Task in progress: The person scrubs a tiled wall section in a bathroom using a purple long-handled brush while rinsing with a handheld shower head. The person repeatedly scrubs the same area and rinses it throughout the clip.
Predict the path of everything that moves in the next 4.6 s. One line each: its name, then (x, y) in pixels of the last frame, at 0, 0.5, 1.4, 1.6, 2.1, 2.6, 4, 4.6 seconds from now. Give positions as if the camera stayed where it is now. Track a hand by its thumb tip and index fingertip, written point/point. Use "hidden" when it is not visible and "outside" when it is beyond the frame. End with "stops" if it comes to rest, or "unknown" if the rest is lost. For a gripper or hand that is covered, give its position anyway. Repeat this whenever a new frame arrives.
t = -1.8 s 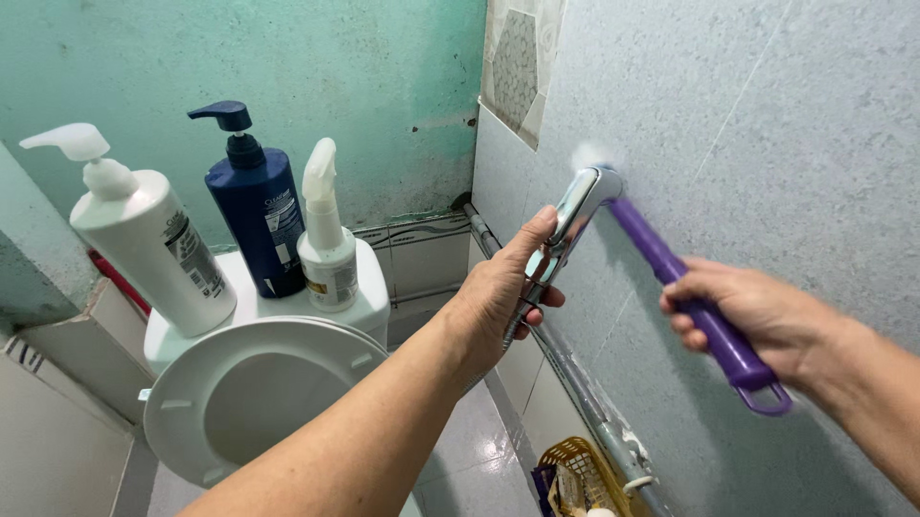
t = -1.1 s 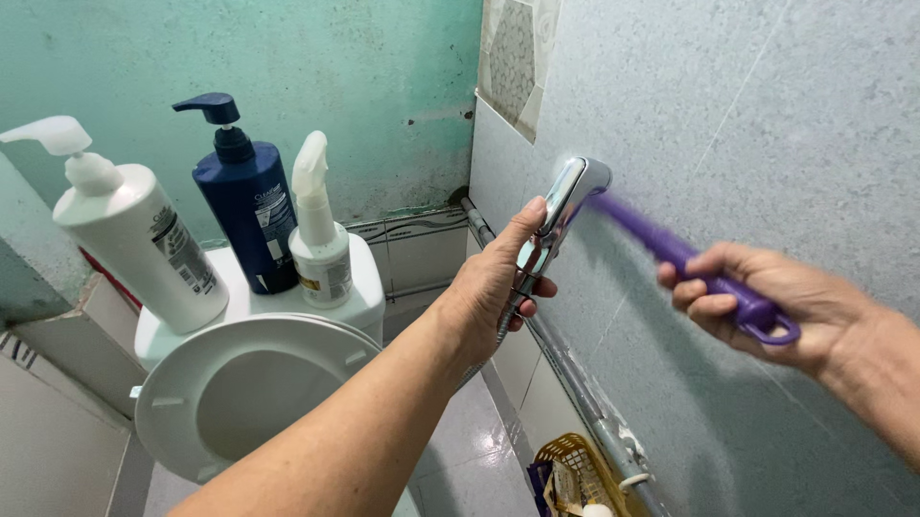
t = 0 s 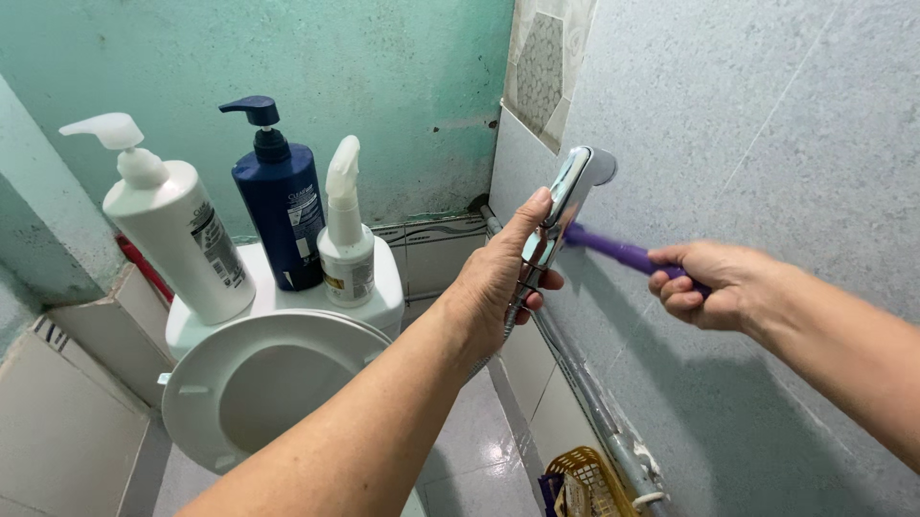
chrome handheld sprayer: (559, 211) (557, 211) (577, 223) (575, 225) (589, 235) (582, 230) (568, 213) (566, 217)
purple long-handled brush: (631, 256) (632, 234) (668, 266) (677, 226) (674, 279) (689, 256) (644, 226) (629, 286)
left hand: (537, 197)/(557, 257) (543, 195)/(561, 257) (556, 204)/(571, 267) (557, 207)/(575, 269) (568, 216)/(580, 277) (564, 212)/(579, 276) (551, 196)/(568, 259) (545, 194)/(567, 252)
right hand: (655, 255)/(652, 274) (655, 245)/(651, 262) (701, 274)/(698, 291) (720, 259)/(712, 251) (716, 288)/(707, 308) (728, 274)/(711, 285) (678, 236)/(661, 255) (655, 287)/(649, 306)

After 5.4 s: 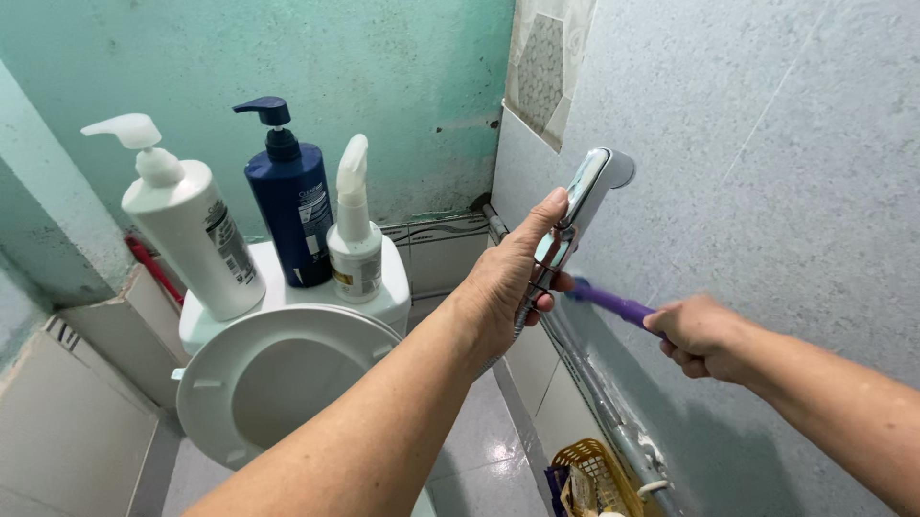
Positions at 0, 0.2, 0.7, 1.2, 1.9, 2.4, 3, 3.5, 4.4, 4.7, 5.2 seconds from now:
purple long-handled brush: (627, 309) (629, 290) (634, 311) (638, 286) (635, 286) (637, 281) (646, 210) (644, 177) (661, 200) (659, 268) (678, 227)
right hand: (645, 318)/(644, 333) (651, 308)/(642, 318) (656, 322)/(657, 335) (661, 302)/(652, 311) (668, 295)/(664, 313) (667, 286)/(658, 302) (679, 237)/(667, 251) (677, 208)/(668, 221) (699, 236)/(684, 237) (684, 284)/(669, 299) (708, 252)/(693, 262)

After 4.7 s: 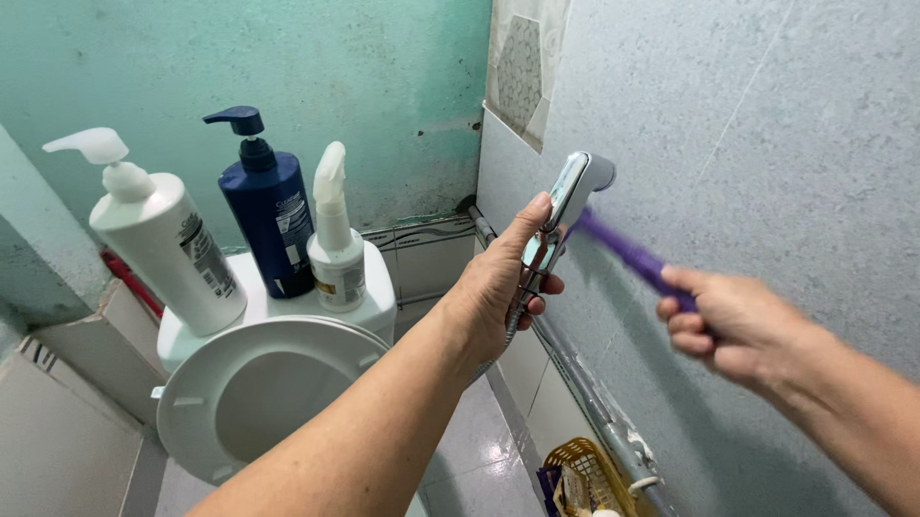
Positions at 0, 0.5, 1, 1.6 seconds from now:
purple long-handled brush: (643, 263) (660, 221) (675, 191) (675, 252)
right hand: (668, 278)/(654, 294) (690, 245)/(676, 256) (727, 234)/(716, 243) (725, 268)/(709, 279)

